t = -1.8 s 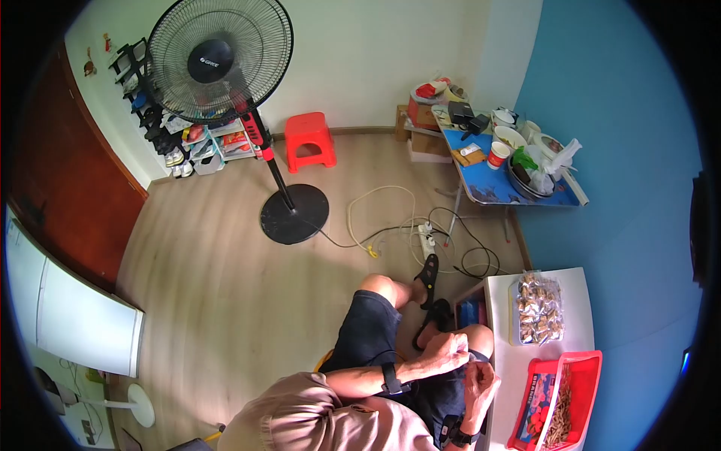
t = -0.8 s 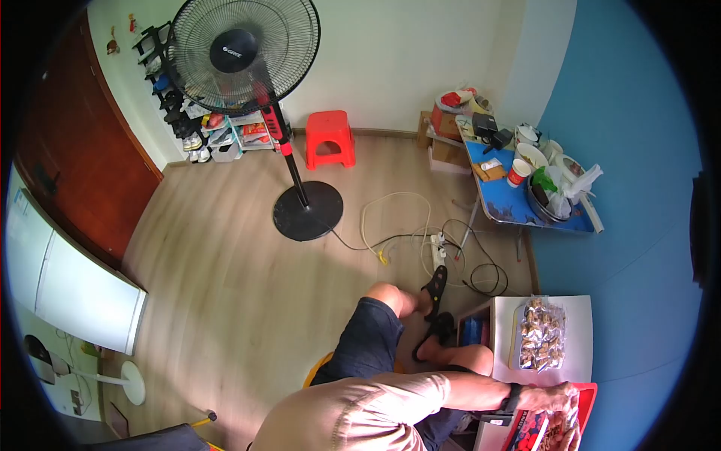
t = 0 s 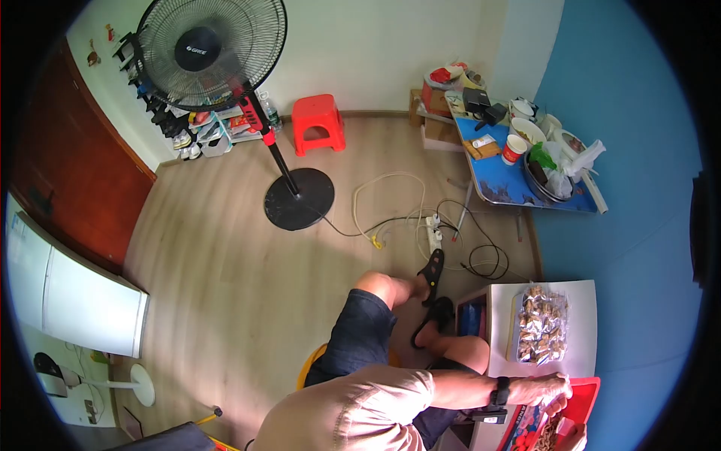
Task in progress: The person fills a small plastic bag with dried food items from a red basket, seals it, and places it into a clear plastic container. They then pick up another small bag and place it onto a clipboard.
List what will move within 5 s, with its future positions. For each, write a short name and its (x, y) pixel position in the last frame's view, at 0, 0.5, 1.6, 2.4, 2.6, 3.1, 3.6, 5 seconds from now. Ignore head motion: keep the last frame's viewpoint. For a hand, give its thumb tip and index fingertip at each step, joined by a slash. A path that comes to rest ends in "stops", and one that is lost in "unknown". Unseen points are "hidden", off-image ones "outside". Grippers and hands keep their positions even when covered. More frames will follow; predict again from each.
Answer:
bunch of empty clear plastic bags: (554, 397) (495, 370) (435, 370) (451, 340) (453, 340) (466, 336) (475, 353) (449, 400)
small clear zip bag: (566, 426) (545, 420) (457, 364) hidden hidden hidden hidden hidden
small clear zip bag: hidden hidden hidden (532, 328) (532, 333) (531, 353) (499, 364) (459, 408)
left hand: (570, 391)/(566, 398) (519, 346)/(518, 364) (444, 379)/(462, 380) (452, 351)/(465, 347) (455, 349)/(466, 348) (479, 340)/(485, 343) (491, 352)/(487, 360) (454, 412)/(447, 409)
right hand: (579, 422)/(578, 423) (558, 406)/(558, 405) (466, 362)/(467, 358) (526, 330)/(533, 325) (527, 334)/(534, 330) (528, 347)/(533, 347) (505, 373)/(502, 373) (463, 406)/(452, 413)

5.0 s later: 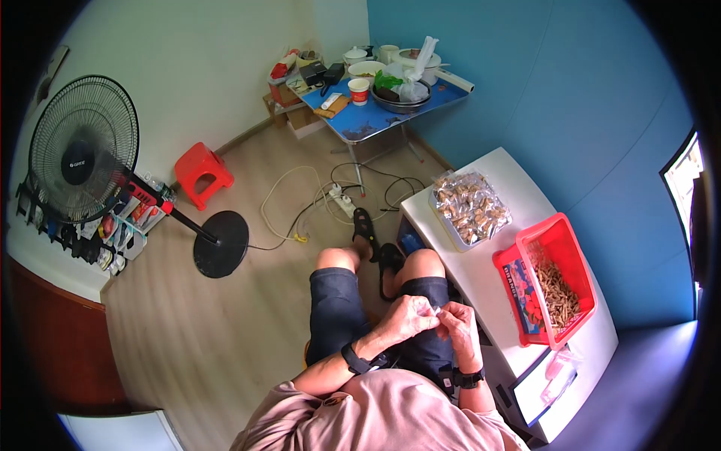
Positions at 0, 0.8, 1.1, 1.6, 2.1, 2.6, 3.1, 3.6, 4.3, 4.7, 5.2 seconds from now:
bunch of empty clear plastic bags: (424, 312) (449, 304) (475, 296) (553, 257) (503, 241) (424, 254) (380, 296) (378, 321) (382, 348) (388, 341) (387, 348)
small clear zip bag: (438, 313) (463, 310) (494, 306) (572, 273) (537, 250) (555, 245) (390, 280) (396, 299) (393, 328) (396, 333) (393, 336)
left hand: (436, 320)/(428, 321) (462, 308)/(462, 309) (488, 300)/(485, 300) (560, 265)/(565, 264) (512, 231)/(520, 235) (428, 238)/(442, 237) (381, 255)/(405, 269) (391, 316)/(406, 312) (394, 343)/(417, 316) (387, 344)/(406, 320) (392, 347)/(406, 338)
right hand: (441, 310)/(437, 321) (473, 303)/(463, 302) (505, 304)/(500, 302) (587, 269)/(583, 272) (559, 245)/(559, 244) (568, 239)/(566, 239) (392, 276)/(388, 270) (393, 302)/(388, 285) (400, 337)/(400, 323) (402, 337)/(403, 330) (403, 345)/(401, 328)

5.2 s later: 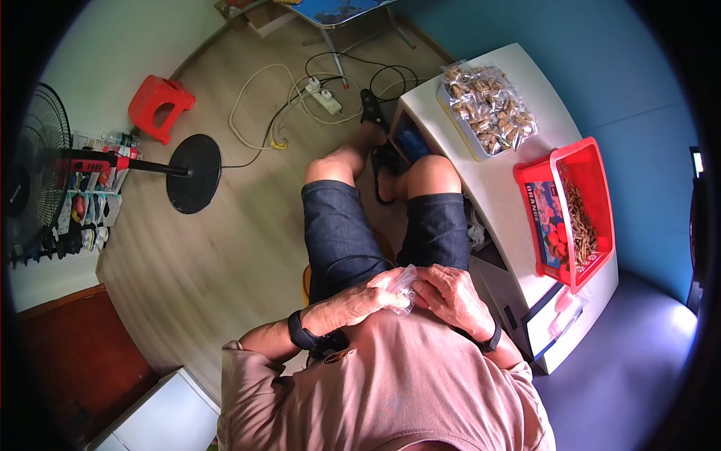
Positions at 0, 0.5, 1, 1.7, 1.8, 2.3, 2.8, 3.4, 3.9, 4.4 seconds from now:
bunch of empty clear plastic bags: (400, 293) (402, 299) (398, 288) (363, 139) (373, 89) (435, 60) (444, 85) (458, 134) (407, 229) (411, 262)
small clear zip bag: hidden hidden hidden (456, 101) (456, 101) (456, 101) (454, 92) (471, 164) (426, 236) (421, 257)
left hand: (406, 295)/(421, 277) (403, 316)/(422, 293) (410, 286)/(433, 269) (372, 134)/(391, 129) (388, 86)/(396, 86) (458, 57)/(447, 70) (455, 52)/(454, 62) (481, 126)/(482, 132) (434, 232)/(431, 232) (430, 269)/(424, 271)
right hand: (419, 290)/(417, 269) (414, 296)/(412, 286) (410, 275)/(407, 265) (483, 103)/(482, 88) (480, 116)/(478, 102) (467, 150)/(465, 141) (464, 161)/(461, 151) (487, 156)/(484, 137) (450, 254)/(445, 249) (446, 278)/(446, 257)

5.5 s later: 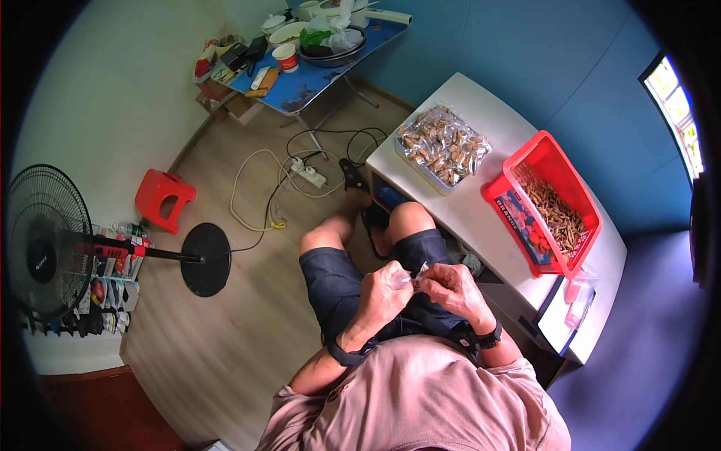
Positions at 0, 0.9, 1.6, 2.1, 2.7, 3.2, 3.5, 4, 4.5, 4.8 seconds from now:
bunch of empty clear plastic bags: (399, 280) (513, 222) (517, 160) (512, 162) (493, 164) (461, 182) (416, 202) (398, 263) (392, 274) (380, 241)
small clear zip bag: (419, 276) (530, 250) (566, 172) (561, 173) (560, 173) (559, 174) (557, 158) (426, 226) (420, 253) hidden
left hand: (408, 280)/(404, 281) (530, 225)/(527, 233) (390, 172)/(391, 176) (336, 177)/(340, 182) (441, 154)/(452, 164) (468, 167)/(476, 177) (409, 190)/(428, 190) (385, 220)/(417, 233) (406, 265)/(416, 266) (386, 238)/(402, 229)
right hand: (427, 282)/(423, 284) (546, 244)/(542, 243) (540, 165)/(541, 173) (524, 165)/(526, 171) (523, 162)/(526, 166) (538, 160)/(541, 164) (564, 157)/(567, 163) (405, 244)/(405, 237) (398, 251)/(396, 243) (411, 169)/(409, 156)

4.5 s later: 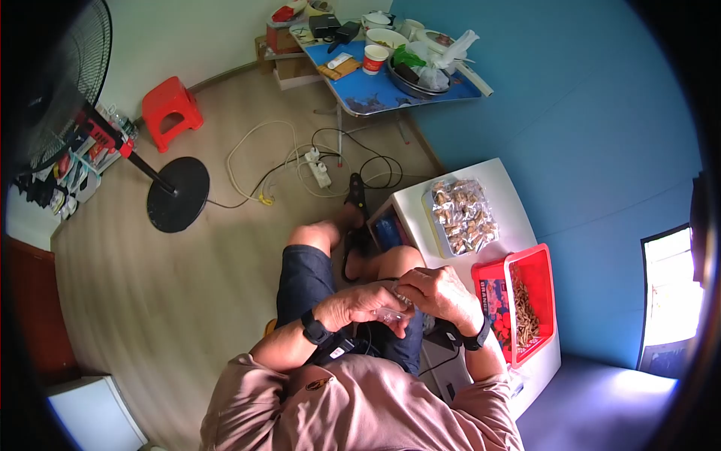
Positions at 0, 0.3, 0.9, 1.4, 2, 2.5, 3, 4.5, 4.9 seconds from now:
bunch of empty clear plastic bags: (391, 310) (385, 274) (386, 246) (387, 233) (396, 242) (361, 297) (319, 308) (350, 303) (396, 291)
small clear zip bag: hidden hidden (455, 221) (451, 214) (421, 258) (382, 317) (337, 307) (368, 301) (421, 294)
left hand: (408, 308)/(414, 311) (394, 275)/(408, 272) (396, 245)/(404, 249) (398, 234)/(403, 237) (412, 239)/(413, 251) (377, 303)/(374, 309) (337, 312)/(336, 311) (360, 305)/(360, 306) (414, 305)/(412, 305)
right hand: (408, 293)/(409, 286) (442, 227)/(445, 215) (443, 230)/(451, 217) (444, 220)/(446, 210) (433, 279)/(425, 263) (397, 328)/(386, 316) (340, 313)/(339, 309) (373, 295)/(366, 291) (430, 293)/(425, 289)

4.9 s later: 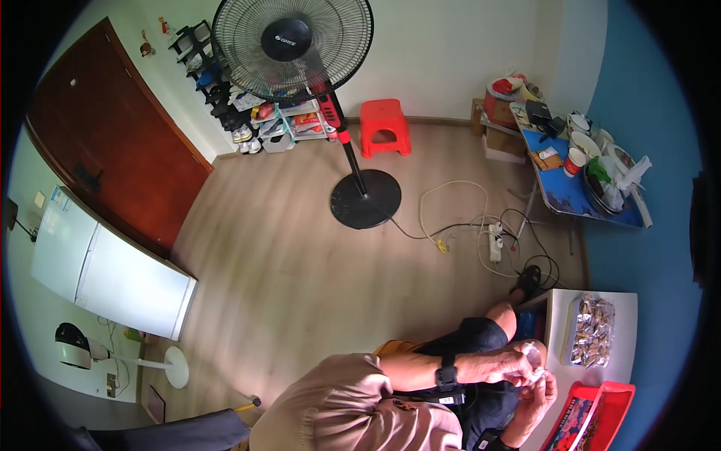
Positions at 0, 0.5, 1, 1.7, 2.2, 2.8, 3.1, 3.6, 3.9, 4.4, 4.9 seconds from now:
bunch of empty clear plastic bags: (527, 360) (598, 379) (619, 389) (616, 361) (595, 349) (552, 331) (514, 350) (508, 359) (516, 341) (526, 325) (532, 325)
small clear zip bag: (540, 373) (599, 401) (620, 409) (615, 395) (603, 417) (613, 386) (530, 341) (525, 348) hidden hidden hidden
left hand: (532, 377)/(531, 376) (595, 399)/(597, 397) (619, 404)/(615, 404) (618, 365)/(619, 372) (598, 356)/(600, 358) (555, 343)/(564, 340) (533, 314)/(534, 348) (515, 362)/(526, 367) (510, 353)/(532, 354) (525, 338)/(536, 337) (534, 338)/(542, 337)
right hand: (544, 377)/(542, 373) (607, 411)/(605, 408) (622, 419)/(628, 415) (618, 394)/(618, 397) (617, 395)/(616, 399) (624, 379)/(622, 378) (534, 343)/(538, 333) (527, 343)/(533, 334) (574, 319)/(583, 305) (582, 320)/(590, 307) (586, 333)/(591, 325)

